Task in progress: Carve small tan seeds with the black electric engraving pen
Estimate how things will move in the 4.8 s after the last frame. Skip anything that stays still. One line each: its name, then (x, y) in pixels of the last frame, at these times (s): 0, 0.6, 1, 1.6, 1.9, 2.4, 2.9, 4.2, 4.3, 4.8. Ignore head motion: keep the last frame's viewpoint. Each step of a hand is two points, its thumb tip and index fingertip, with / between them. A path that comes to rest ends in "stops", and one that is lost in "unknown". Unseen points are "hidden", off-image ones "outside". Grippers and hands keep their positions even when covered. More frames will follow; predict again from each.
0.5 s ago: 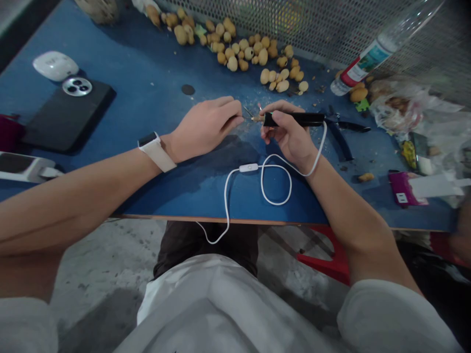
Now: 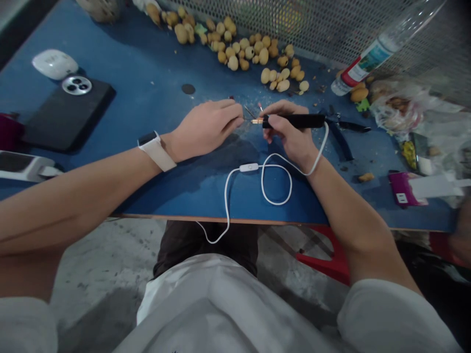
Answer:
black electric engraving pen: (293, 122) (308, 111) (315, 105) (309, 114) (304, 117) (327, 81) (326, 93) (280, 131) (277, 135) (272, 141)
left hand: (239, 120)/(234, 131) (235, 134)/(236, 137) (235, 135)/(235, 138) (236, 133)/(233, 139) (235, 134)/(234, 138) (236, 133)/(236, 137) (236, 133)/(236, 136) (238, 126)/(238, 133) (239, 127)/(237, 134) (240, 133)/(239, 139)
right hand: (263, 112)/(260, 120) (280, 105)/(291, 120) (286, 98)/(308, 113) (292, 124)/(301, 115) (292, 129)/(295, 114) (323, 86)/(345, 60) (342, 52)/(313, 85) (252, 131)/(266, 136) (249, 137)/(262, 140) (243, 141)/(260, 146)

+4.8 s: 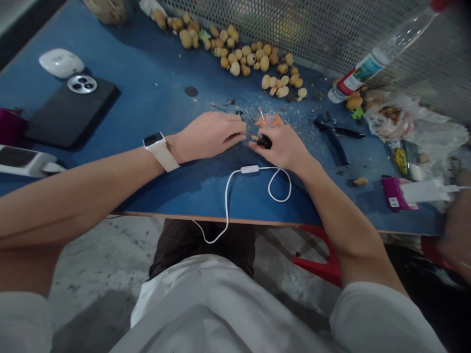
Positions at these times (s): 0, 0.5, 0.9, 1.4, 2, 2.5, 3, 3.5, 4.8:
thin metal engraving bit: (247, 137) (246, 141) (241, 142) (235, 144) (242, 146) (250, 127) (248, 122) (250, 124) (247, 121)
left hand: (240, 136)/(239, 142) (239, 137)/(237, 143) (240, 142)/(245, 140) (228, 144)/(230, 145) (236, 144)/(236, 147) (261, 120)/(249, 124) (267, 103)/(240, 119) (271, 110)/(239, 124) (254, 97)/(235, 122)
right hand: (243, 144)/(259, 149) (241, 146)/(259, 148) (241, 147)/(254, 148) (246, 155)/(265, 153) (242, 169)/(259, 164) (243, 168)/(259, 162) (246, 147)/(252, 153) (246, 149)/(255, 154) (243, 139)/(247, 154)

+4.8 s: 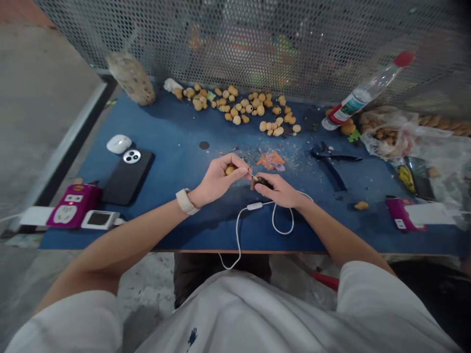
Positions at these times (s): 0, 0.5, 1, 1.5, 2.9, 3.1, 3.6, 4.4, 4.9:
black electric engraving pen: (266, 183) (266, 184) (267, 193) (271, 193) stops
small tan seed: (230, 170) (233, 172) (232, 162) (241, 164) (241, 170) (241, 170) (240, 169) (234, 165) (230, 162)
thin metal engraving bit: (250, 176) (249, 176) (246, 187) (250, 188) (250, 194) (247, 191) stops
left hand: (253, 165)/(241, 172) (254, 172)/(243, 175) (233, 168)/(239, 161) (242, 171)/(241, 162) (237, 175)/(235, 172) (236, 175)/(236, 173) (237, 175)/(237, 173) (244, 189)/(239, 193) (226, 166)/(235, 165)
right hand: (248, 189)/(254, 191) (249, 185)/(253, 188) (250, 208)/(254, 199) (256, 210)/(256, 200) (255, 211)/(265, 203) stops

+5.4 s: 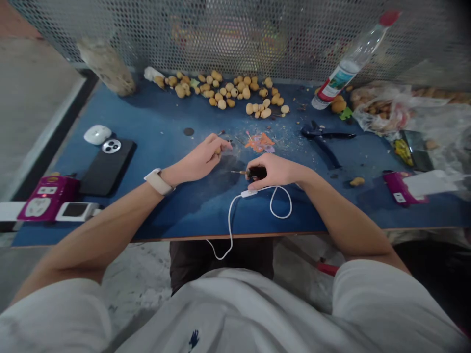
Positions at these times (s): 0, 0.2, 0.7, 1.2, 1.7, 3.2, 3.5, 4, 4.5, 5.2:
black electric engraving pen: (261, 173) (262, 159) (260, 159) stops
small tan seed: (219, 152) (222, 151) (226, 155) stops
thin metal engraving bit: (235, 172) (240, 154) (237, 154) stops
left hand: (215, 154)/(229, 152) (225, 156)/(234, 144) (227, 160)/(233, 146) (226, 161)/(224, 157) (225, 161)/(224, 157) (226, 160)/(224, 158) (226, 160)/(227, 158) (225, 158)/(226, 154) (225, 160)/(223, 156) (225, 160)/(222, 158)
right hand: (245, 191)/(250, 183) (238, 166)/(249, 168) (244, 157)/(244, 161) (242, 159)/(240, 158) stops

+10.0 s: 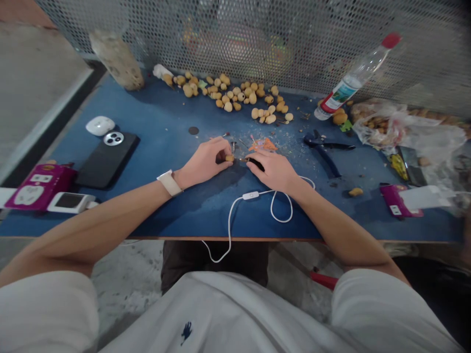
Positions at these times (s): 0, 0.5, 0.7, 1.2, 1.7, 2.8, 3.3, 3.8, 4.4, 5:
black electric engraving pen: (258, 163) (258, 163) (258, 163) (259, 164) (259, 163) (258, 164) (257, 165) (257, 164) (268, 151) (278, 148)
thin metal engraving bit: (236, 159) (236, 159) (236, 158) (236, 159) (236, 159) (236, 159) (237, 159) (237, 157) (267, 116) (244, 134)
right hand: (247, 162)/(242, 160) (247, 162)/(242, 160) (247, 162)/(243, 160) (247, 162)/(243, 159) (246, 162)/(243, 160) (247, 163)/(242, 158) (247, 163)/(242, 157) (246, 160)/(241, 156) (269, 141)/(253, 149) (271, 143)/(255, 135)

